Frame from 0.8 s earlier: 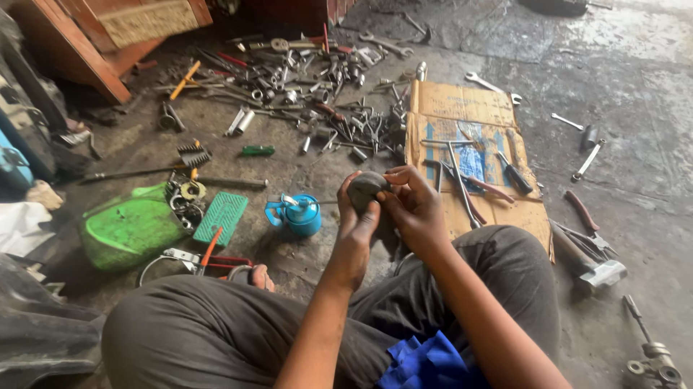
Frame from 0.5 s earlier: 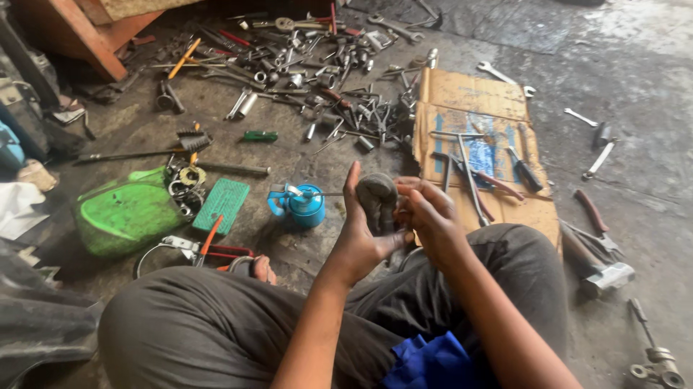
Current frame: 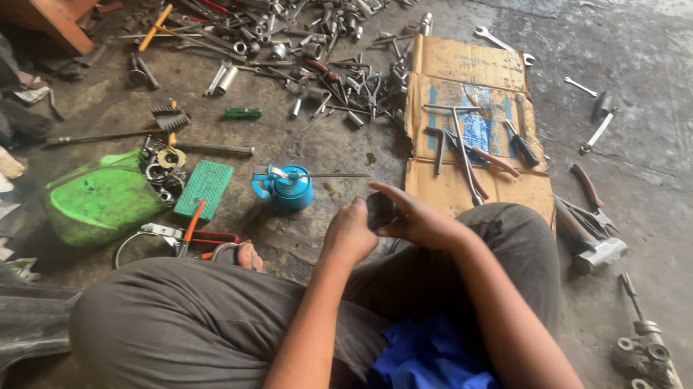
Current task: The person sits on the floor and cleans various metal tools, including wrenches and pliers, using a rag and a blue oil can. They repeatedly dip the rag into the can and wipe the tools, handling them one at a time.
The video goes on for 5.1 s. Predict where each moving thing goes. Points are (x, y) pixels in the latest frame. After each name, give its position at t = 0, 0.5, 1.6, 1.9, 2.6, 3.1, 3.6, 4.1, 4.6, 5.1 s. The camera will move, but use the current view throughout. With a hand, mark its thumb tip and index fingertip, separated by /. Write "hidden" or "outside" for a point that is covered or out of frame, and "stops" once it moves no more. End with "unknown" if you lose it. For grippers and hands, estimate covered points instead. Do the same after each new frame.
dark grey rag: (380, 210) (390, 194) (394, 186) (398, 186) (365, 191) (373, 192) (364, 197) (363, 191) (367, 193) (363, 200)
left hand: (370, 225)/(365, 208) (386, 202)/(376, 188) (400, 218)/(376, 174) (392, 192)/(386, 170) (360, 196)/(346, 179) (341, 191)/(360, 176) (360, 202)/(351, 187) (360, 198)/(350, 168) (371, 202)/(364, 184) (366, 206)/(355, 193)
right hand: (382, 229)/(376, 189) (393, 189)/(393, 179) (405, 177)/(402, 169) (404, 174)/(402, 163) (370, 205)/(364, 176) (387, 198)/(385, 169) (372, 208)/(368, 173) (379, 208)/(371, 172) (386, 208)/(374, 173) (374, 210)/(357, 185)

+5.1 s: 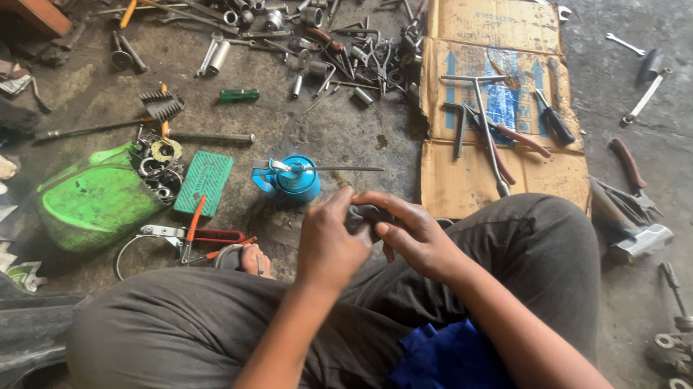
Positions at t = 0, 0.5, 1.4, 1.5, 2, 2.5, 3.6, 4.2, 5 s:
dark grey rag: (365, 216) (376, 204) (382, 196) (396, 186) (401, 184) (383, 171) (388, 198) (377, 221) (419, 174)
left hand: (368, 222)/(356, 208) (376, 221)/(366, 210) (361, 207)/(377, 195) (346, 208)/(363, 183) (387, 219)/(386, 174) (383, 191)/(382, 193) (396, 220)/(388, 210) (366, 185)/(341, 177) (379, 218)/(380, 218)
right hand: (376, 229)/(358, 199) (383, 208)/(381, 183) (392, 206)/(394, 172) (398, 197)/(404, 168) (401, 191)/(400, 166) (392, 185)/(397, 175) (398, 201)/(388, 191) (379, 231)/(369, 203) (411, 180)/(418, 167)

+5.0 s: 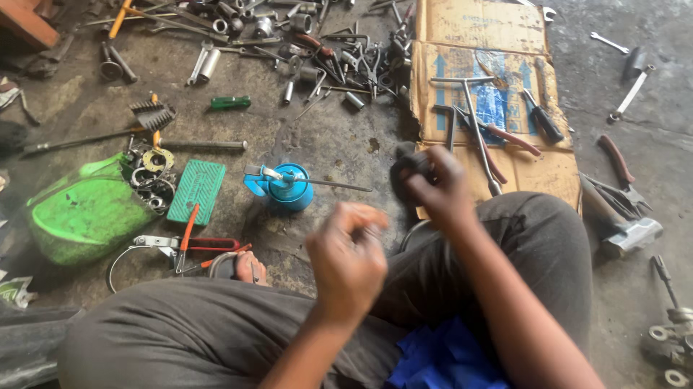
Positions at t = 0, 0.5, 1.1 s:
dark grey rag: (410, 173) (381, 187) (399, 202)
left hand: (371, 219)/(372, 219) (380, 210)/(359, 169) (396, 255)/(405, 244)
right hand: (403, 180)/(409, 166) (396, 191)/(388, 177) (397, 190)/(393, 197)

